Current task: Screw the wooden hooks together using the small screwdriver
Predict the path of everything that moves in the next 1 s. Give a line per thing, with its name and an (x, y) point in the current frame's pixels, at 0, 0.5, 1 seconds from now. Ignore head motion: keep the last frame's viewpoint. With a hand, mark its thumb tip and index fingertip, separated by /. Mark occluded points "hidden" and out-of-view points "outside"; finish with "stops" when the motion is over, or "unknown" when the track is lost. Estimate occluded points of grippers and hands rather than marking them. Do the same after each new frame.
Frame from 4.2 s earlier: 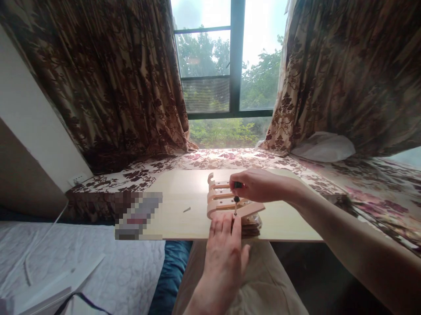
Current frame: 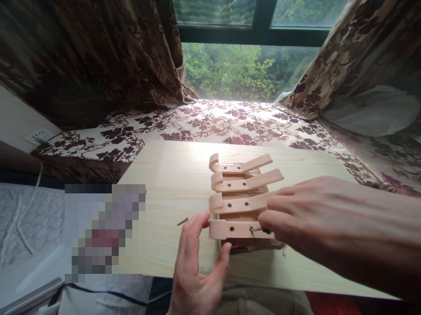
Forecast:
left hand: (221, 242)/(207, 215) (222, 244)/(216, 223) (222, 245)/(218, 225)

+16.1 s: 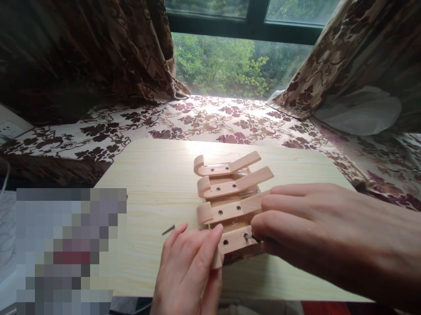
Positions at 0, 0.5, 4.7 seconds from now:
left hand: (205, 259)/(220, 233) (207, 258)/(221, 233) (220, 263)/(202, 230)

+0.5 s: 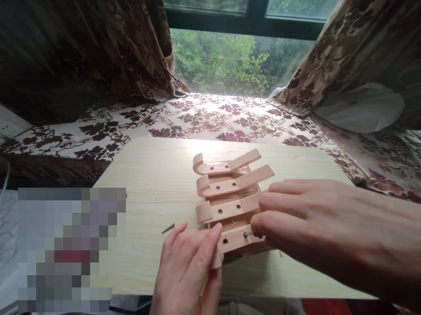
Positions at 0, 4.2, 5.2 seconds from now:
small dark-handled screwdriver: (257, 234) hidden (301, 219)
left hand: (206, 257)/(220, 233) (220, 262)/(201, 229) (169, 246)/(174, 238)

